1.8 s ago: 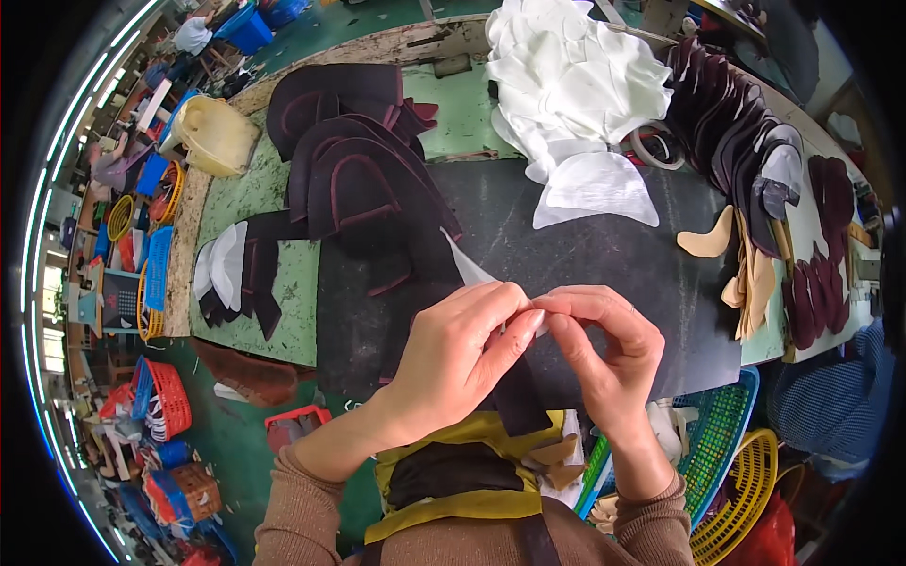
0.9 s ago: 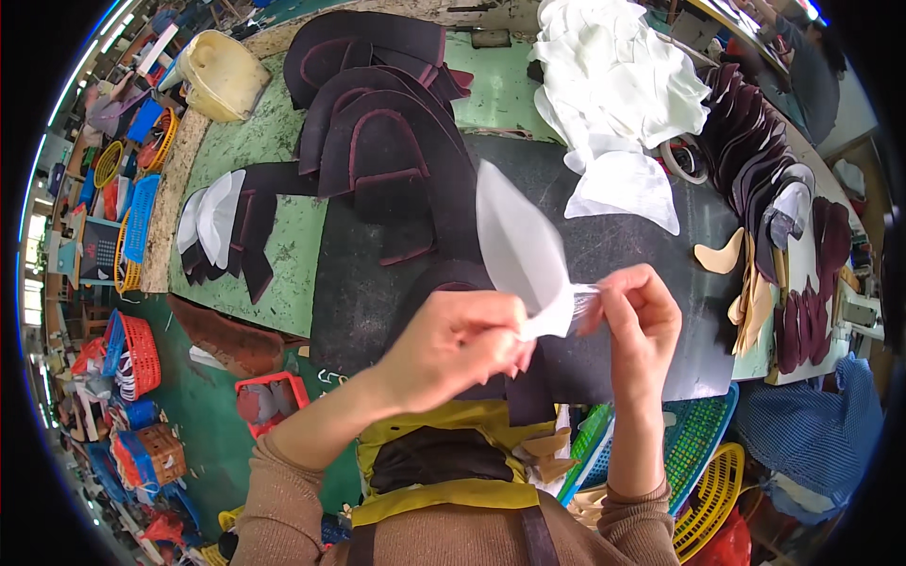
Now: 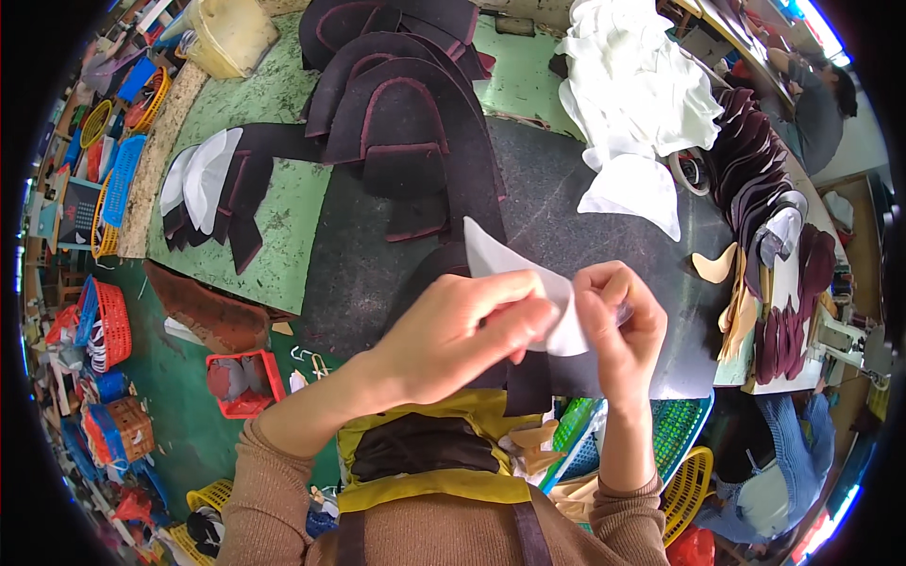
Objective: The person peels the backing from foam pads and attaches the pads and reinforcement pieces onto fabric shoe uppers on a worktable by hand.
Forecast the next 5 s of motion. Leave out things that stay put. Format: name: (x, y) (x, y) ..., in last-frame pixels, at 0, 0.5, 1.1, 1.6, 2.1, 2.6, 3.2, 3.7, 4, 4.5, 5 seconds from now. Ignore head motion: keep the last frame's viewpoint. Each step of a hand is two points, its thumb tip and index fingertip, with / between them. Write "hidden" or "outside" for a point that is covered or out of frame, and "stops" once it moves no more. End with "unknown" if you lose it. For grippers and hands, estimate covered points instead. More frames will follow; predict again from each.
white half-moon foam pad: (527, 283) (506, 297) (434, 394) (458, 328) (446, 288) (454, 285) (511, 341) (568, 384) (467, 307) stops
dark fabric shoe upper: (481, 318) (481, 318) (481, 318) (481, 318) (481, 318) (481, 318) (503, 377) (519, 424) (496, 370) stops
curved reinforcement strip: (716, 269) (716, 269) (716, 269) (716, 269) (716, 269) (716, 269) (716, 269) (716, 269) (726, 257) (604, 252) (585, 282)
clear backing film: (619, 311) (535, 314) (494, 449) hidden hidden hidden hidden hidden hidden hidden hidden
left hand: (545, 335)/(524, 324) (518, 339)/(514, 308) (446, 364)/(462, 371) (412, 333)/(402, 349) (402, 303)/(382, 312) (411, 283)/(401, 257) (504, 310)/(465, 314) (587, 319)/(570, 322) (560, 251)/(570, 242) (693, 309)/(671, 340) (640, 395)/(600, 399)
right hand: (579, 298)/(603, 321) (550, 310)/(569, 339) (522, 440)/(523, 394) (501, 319)/(505, 320) (495, 291)/(508, 292) (504, 274)/(510, 254) (531, 326)/(544, 294) (616, 337)/(610, 340) (743, 269)/(745, 252) (714, 336)/(729, 308) (624, 401)/(652, 379)

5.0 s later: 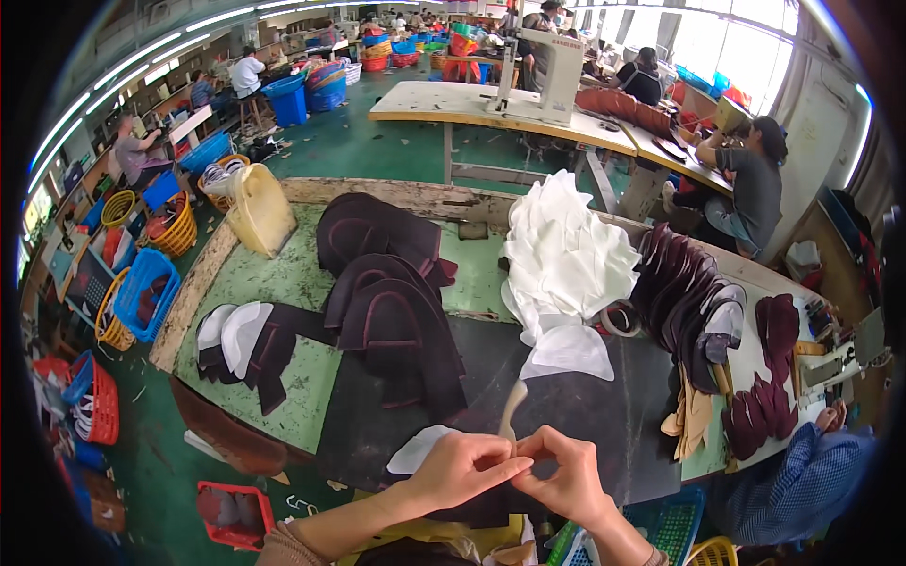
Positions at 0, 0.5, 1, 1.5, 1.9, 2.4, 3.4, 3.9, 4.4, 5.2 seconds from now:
white half-moon foam pad: (420, 449) (420, 449) (420, 449) (420, 449) (420, 449) (420, 449) (290, 363) (270, 332) stops
dark fabric shoe upper: (467, 507) (467, 507) (467, 507) (467, 507) (467, 507) (467, 507) (303, 398) (284, 355) stops
curved reinforcement strip: (510, 417) (418, 475) (451, 458) (445, 434) (472, 440) (459, 443) (286, 337) (263, 317) stops
dark fabric shoe upper: (394, 331) (394, 331) (394, 331) (394, 331) (394, 331) (394, 331) (394, 331) (411, 343) (471, 476) (471, 476)
white half-moon foam pad: (569, 354) (569, 354) (569, 354) (569, 354) (569, 354) (569, 354) (569, 354) (569, 354) (569, 354) (535, 429)
left hand: (519, 461)/(500, 467) (373, 463)/(404, 454) (401, 434)/(399, 447) (403, 429)/(391, 425) (443, 461)/(449, 414) (454, 471)/(465, 430) (272, 356)/(267, 350) (386, 307)/(378, 308) (437, 403)/(438, 388) (515, 398)/(511, 379)
right hand: (511, 465)/(527, 453) (504, 526)/(504, 513) (463, 442)/(472, 447) (451, 413)/(464, 417) (473, 414)/(483, 414) (477, 455)/(489, 442) (438, 407)/(438, 395) (430, 327)/(437, 319) (510, 425)/(511, 406) (561, 385)/(569, 372)

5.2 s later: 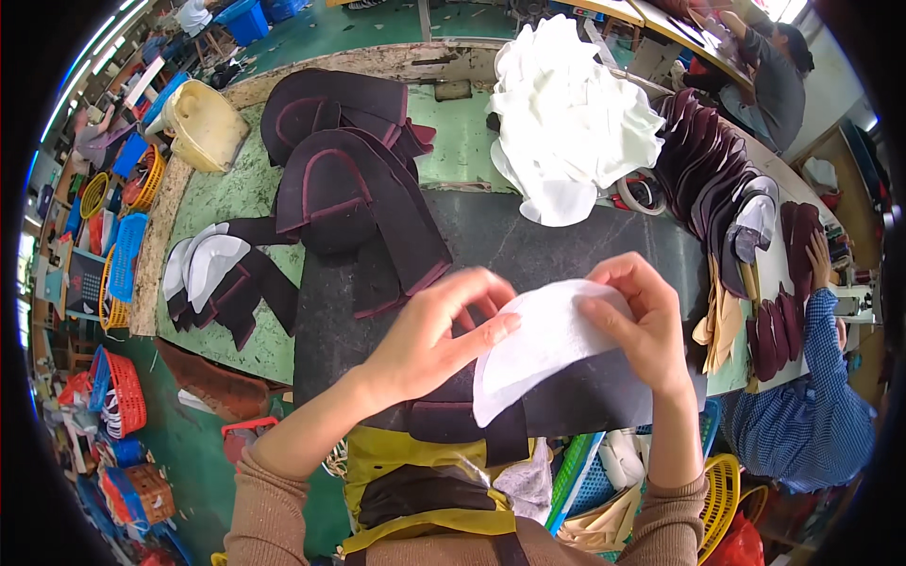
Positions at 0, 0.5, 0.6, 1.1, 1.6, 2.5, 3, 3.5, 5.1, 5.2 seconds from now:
white half-moon foam pad: (545, 340) (495, 301) (489, 299) (482, 307) (494, 305) (539, 343) (438, 422) (477, 326) (435, 346) (441, 352)
left hand: (513, 327)/(506, 294) (497, 324)/(484, 327) (496, 331)/(486, 328) (476, 337)/(469, 330) (476, 342)/(472, 343) (368, 385)/(383, 365) (399, 404)/(418, 408) (364, 349)/(365, 342) (403, 410)/(393, 400) (390, 406)/(384, 385)
right hand: (585, 302)/(596, 282) (518, 330)/(522, 312) (510, 332)/(517, 312) (498, 332)/(501, 326) (499, 327)/(503, 319) (506, 372)/(520, 366) (455, 415)/(464, 407) (467, 357)/(482, 361) (471, 360)/(481, 350) (485, 363)/(490, 350)

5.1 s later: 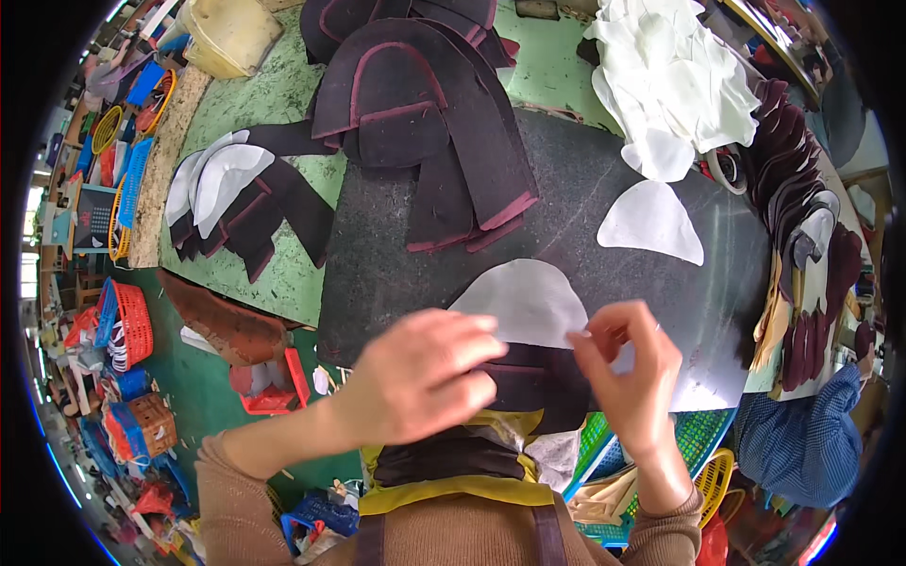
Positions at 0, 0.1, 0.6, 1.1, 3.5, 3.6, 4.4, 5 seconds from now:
dark fabric shoe upper: (521, 368) (521, 368) (535, 375) (610, 444) (485, 372) stops
white half-moon foam pad: (521, 304) (524, 312) (538, 317) (586, 386) (455, 316) stops
curved reinforcement strip: hidden hidden hidden hidden (533, 261) (524, 269) (473, 434) (497, 348)
left hand: (483, 391)/(481, 384) (460, 382)/(462, 358) (528, 293)/(507, 288) (593, 311)/(572, 323) (610, 433)/(594, 421) (608, 437)/(592, 424) (373, 441)/(455, 435) (418, 348)/(415, 361)
right hand: (581, 332)/(597, 322) (593, 338)/(601, 321) (582, 310)/(591, 305) (693, 318)/(663, 354) (628, 423)/(651, 405) (621, 423)/(643, 405) (623, 458)/(620, 456) (540, 359)/(549, 357)

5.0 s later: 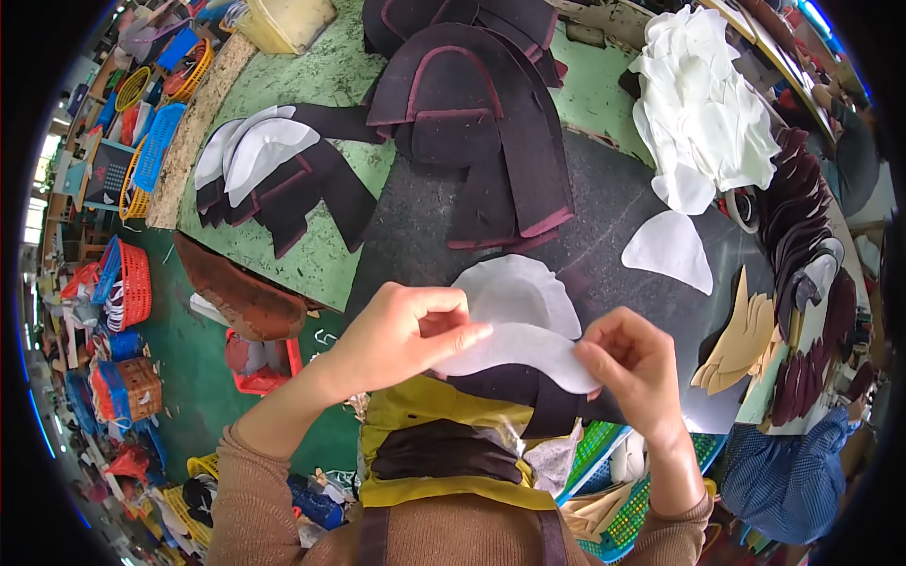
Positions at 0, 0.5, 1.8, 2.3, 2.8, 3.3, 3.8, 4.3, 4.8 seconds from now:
dark fabric shoe upper: (517, 375) (517, 375) (512, 393) (399, 344) (287, 178) stops
white half-moon foam pad: (512, 294) (512, 294) (522, 369) (416, 304) (268, 148) stops
curved reinforcement strip: (521, 344) (516, 281) (523, 331) (427, 269) (258, 128) stops
dark fabric shoe upper: (463, 102) (463, 102) (463, 102) (463, 102) (468, 110) (463, 100) (545, 399) (572, 383) (572, 383)
white half-moon foam pad: (668, 250) (668, 250) (668, 250) (668, 250) (668, 250) (668, 250) (668, 250) (642, 243) (579, 337)
left hand: (479, 325)/(469, 339) (461, 266)/(441, 263) (541, 362)/(530, 336) (343, 276)/(350, 254) (439, 67)/(436, 2) (430, 5)/(418, 0) (616, 288)/(596, 317) (588, 345)/(608, 323) (612, 342)/(600, 242)
right hand: (581, 347)/(587, 347) (558, 264)/(567, 274) (561, 373)/(573, 368) (601, 343)/(600, 318) (488, 230)/(500, 220) (570, 297)/(587, 256) (668, 344)/(639, 362) (706, 264)/(720, 246) (642, 382)/(655, 330)

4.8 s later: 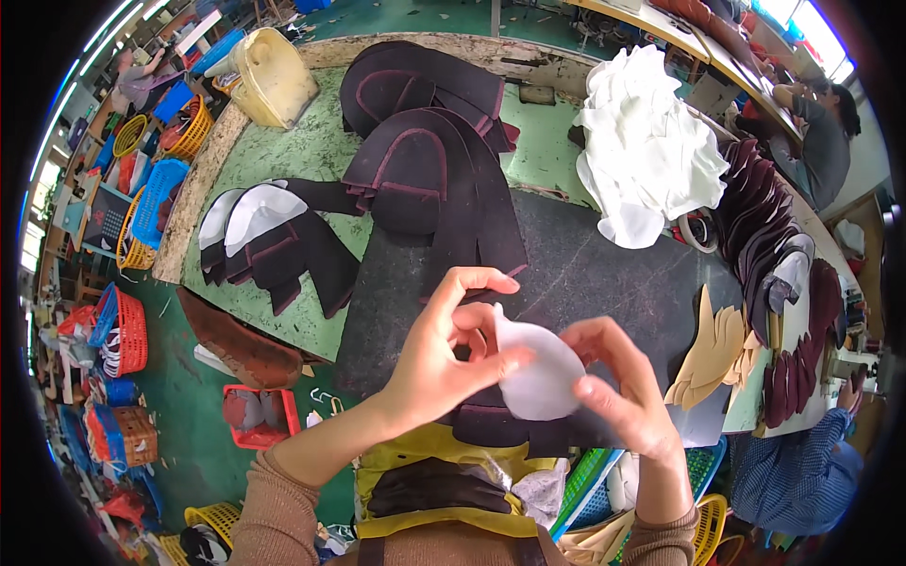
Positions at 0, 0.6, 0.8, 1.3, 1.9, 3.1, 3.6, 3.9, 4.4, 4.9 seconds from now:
white half-moon foam pad: (535, 368) (549, 355) (532, 339) (504, 314) (496, 309) (560, 321) (562, 326) (582, 360) (431, 411) (505, 388)
clear backing film: hidden hidden hidden hidden hidden hidden (675, 337) (634, 378) hidden hidden
left hand: (527, 357)/(512, 283) (541, 386)/(515, 380) (543, 371)/(533, 374) (521, 371)/(510, 365) (519, 360)/(512, 349) (572, 333)/(571, 346) (607, 358)/(606, 354) (613, 356)/(600, 365) (456, 380)/(457, 398) (460, 380)/(462, 400)
right hand: (557, 386)/(568, 346) (566, 357)/(567, 341) (559, 369)/(551, 345) (553, 375)/(542, 342) (552, 356)/(547, 337) (651, 304)/(641, 319) (688, 335)/(677, 354) (644, 365)/(657, 385) (585, 509)/(584, 479) (530, 389)/(537, 393)

